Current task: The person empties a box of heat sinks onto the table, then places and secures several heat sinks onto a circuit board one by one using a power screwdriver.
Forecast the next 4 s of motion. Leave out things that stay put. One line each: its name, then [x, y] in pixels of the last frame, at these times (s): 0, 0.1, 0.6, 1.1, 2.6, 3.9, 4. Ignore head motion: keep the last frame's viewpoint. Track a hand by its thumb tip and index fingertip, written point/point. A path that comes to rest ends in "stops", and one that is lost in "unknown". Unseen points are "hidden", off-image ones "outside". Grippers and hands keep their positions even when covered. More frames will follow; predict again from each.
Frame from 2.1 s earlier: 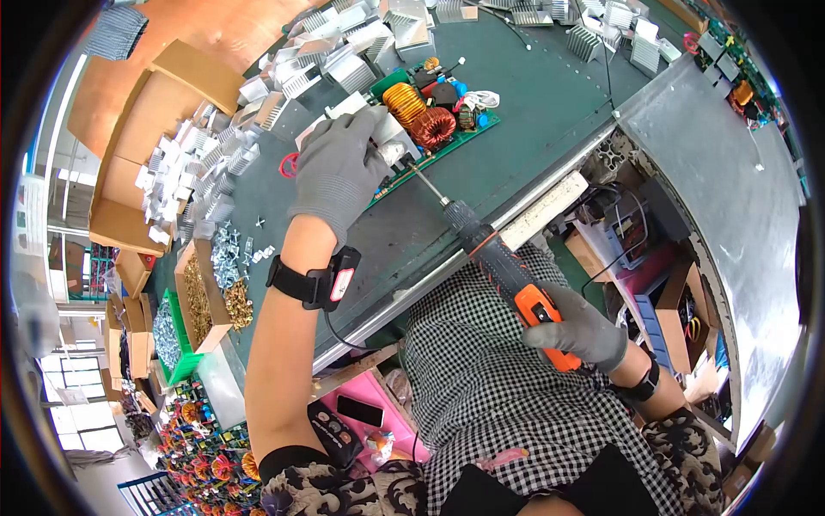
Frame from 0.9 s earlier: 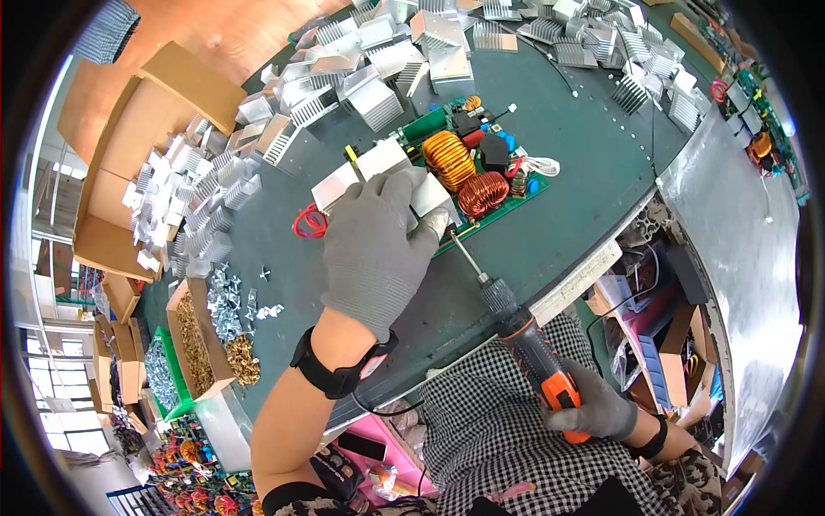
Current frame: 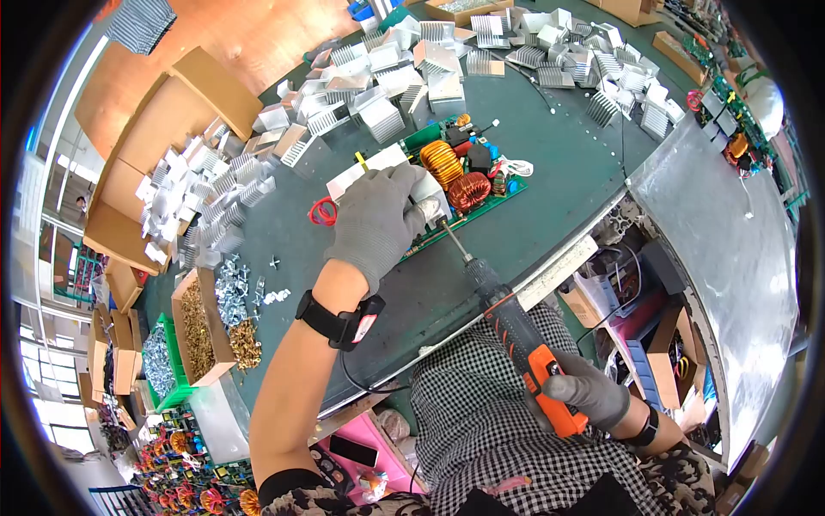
orange and black power screwdriver: [520, 338] [523, 341] [519, 342] [523, 341] [563, 117] stops
green circuit board with copper coils: [436, 183] [437, 183] [438, 187] [440, 187] [573, 149] hidden hidden
left hand: [425, 206]/[417, 178] [426, 205]/[418, 178] [425, 208]/[419, 179] [426, 209]/[417, 179] [350, 363]/[335, 343] [259, 462]/[244, 451] [256, 495]/[239, 487]
right hand: [560, 380]/[532, 387] [560, 380]/[532, 390] [547, 386]/[530, 393] [558, 385]/[536, 395] [607, 179]/[603, 131] [673, 99]/[675, 85] [640, 86]/[637, 64]

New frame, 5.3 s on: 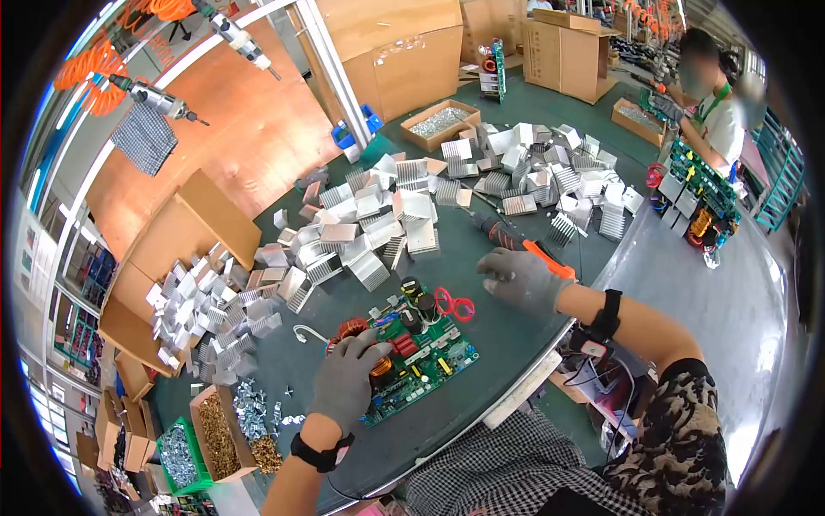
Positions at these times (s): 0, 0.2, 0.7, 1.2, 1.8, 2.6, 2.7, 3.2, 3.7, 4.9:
finned aluminium heat sink: [369, 270] [369, 270] [363, 274] [400, 335] [422, 311] [434, 316] [434, 316] [437, 319] [435, 316] hidden
left hand: [370, 371]/[387, 349] [376, 384]/[376, 350] [391, 389]/[377, 346] [378, 339]/[390, 315] [424, 333]/[418, 308] [430, 337]/[423, 313] [430, 336]/[422, 312] [437, 343]/[422, 310] [436, 341]/[419, 309] [363, 373]/[370, 347]
right hand: [487, 285]/[482, 271] [433, 263]/[434, 237] [364, 272]/[352, 259] [435, 365]/[403, 369] [442, 299]/[432, 291] [449, 330]/[434, 300] [449, 328]/[433, 300] [459, 328]/[434, 297] [518, 241]/[515, 220] [427, 370]/[407, 334]

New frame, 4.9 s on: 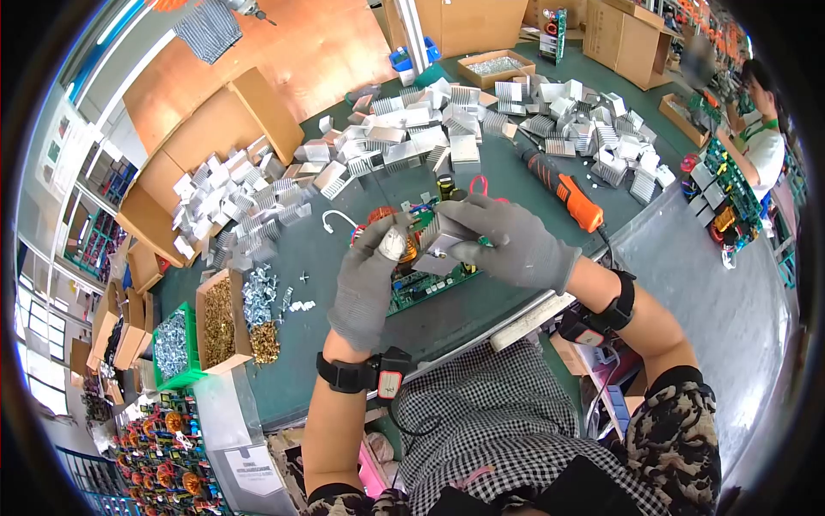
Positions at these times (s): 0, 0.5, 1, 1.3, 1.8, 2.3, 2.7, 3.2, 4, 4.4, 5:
orange and black power screwdriver: [565, 188] [565, 188] [565, 188] [565, 188] [565, 188] [547, 181] [571, 303] [553, 354] [518, 387] [517, 369] [524, 360]
finned aluminium heat sink: [441, 245] [426, 230] [435, 229] stops
small metal clip with screw: hidden hidden hidden hidden hidden hidden [308, 307] [369, 303] [434, 304] [432, 294] [441, 278]
left hand: [399, 232]/[408, 216] [424, 227]/[408, 197] [432, 243]/[421, 209] [427, 242]/[420, 218] [431, 250]/[422, 216] [427, 253]/[409, 217] [312, 311]/[305, 300] [364, 303]/[364, 299] [432, 302]/[433, 304] [433, 294]/[435, 299] [436, 275]/[438, 277]
right hand: [460, 246]/[447, 208] [438, 236]/[430, 216] [450, 242]/[435, 218] [451, 242]/[436, 217] [451, 237]/[442, 215] [565, 214]/[563, 176] [601, 336]/[579, 310] [574, 399]/[552, 383] [541, 435]/[537, 410] [534, 421]/[545, 378] [542, 427]/[545, 376]

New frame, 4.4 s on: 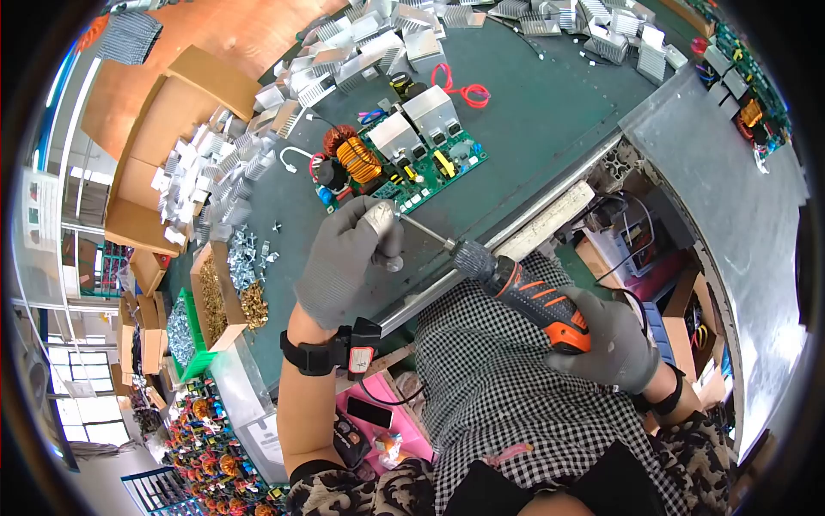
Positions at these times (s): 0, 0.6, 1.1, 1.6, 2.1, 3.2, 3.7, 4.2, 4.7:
orange and black power screwdriver: [526, 294] [534, 282] [526, 280] [509, 276] [502, 270] stops
small metal clip with screw: [394, 212] [400, 188] [398, 196] [408, 159] stops
left hand: [390, 210]/[400, 217] [387, 185]/[397, 188] [391, 193]/[393, 194] [379, 149]/[380, 119] [371, 149]/[381, 118] [389, 158]/[383, 126] [397, 159]/[384, 129] stops
right hand: [554, 364]/[565, 304] [563, 374]/[565, 302] [560, 358]/[563, 304] [540, 315]/[527, 330] [525, 308]/[516, 313] [532, 298]/[511, 304] [535, 292]/[508, 311] [535, 297]/[511, 323] [530, 296]/[508, 322]

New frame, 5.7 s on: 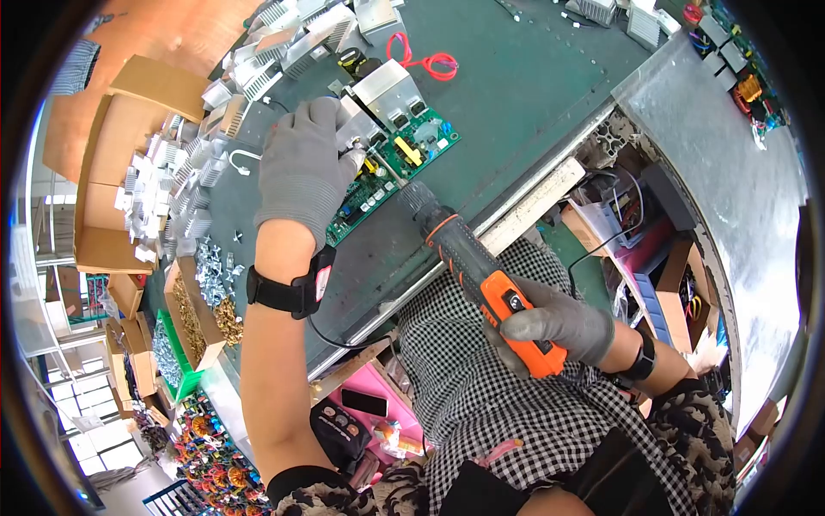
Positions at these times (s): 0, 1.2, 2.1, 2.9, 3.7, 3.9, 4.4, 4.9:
orange and black power screwdriver: [480, 273] [493, 269] [486, 311] [506, 307] [533, 261] [527, 252] [521, 247] [518, 245]
small metal clip with screw: hidden hidden [232, 261] [347, 216] [433, 133] [432, 126] [423, 109] [429, 108]
left hand: [350, 151]/[332, 112] [331, 151]/[311, 121] [238, 270]/[237, 266] [328, 205]/[343, 212] [370, 108]/[375, 69] [378, 107]/[376, 69] [385, 120]/[376, 78] [391, 115]/[372, 74]
right hand: [514, 325]/[495, 330] [525, 333]/[504, 331] [531, 394]/[510, 327] [554, 390]/[534, 326] [569, 334]/[542, 294] [565, 308]/[538, 289] [562, 294]/[537, 291] [566, 288]/[530, 289]

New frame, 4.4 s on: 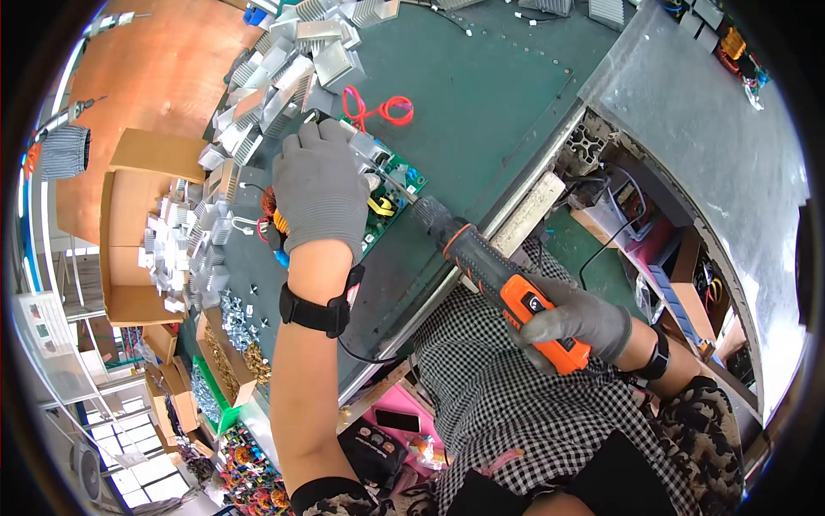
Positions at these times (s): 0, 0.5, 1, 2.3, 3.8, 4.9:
orange and black power screwdriver: [500, 277] [497, 277] [494, 277] [523, 59] stops
green circuit board with copper coils: [351, 193] [351, 193] [351, 193] [398, 236] [360, 204] [348, 204]
finned aluminium heat sink: [366, 148] [365, 149] [365, 150] [316, 234] [271, 218] [271, 218]
left hand: [354, 176]/[335, 140] [359, 169]/[331, 137] [349, 155]/[328, 131] [284, 270]/[290, 264] [212, 251]/[200, 225] [273, 277]/[274, 277]
right hand: [528, 332]/[516, 322] [527, 328]/[508, 321] [519, 326]/[505, 321] [426, 250]/[385, 212] [342, 166]/[324, 159] [304, 270]/[280, 232]

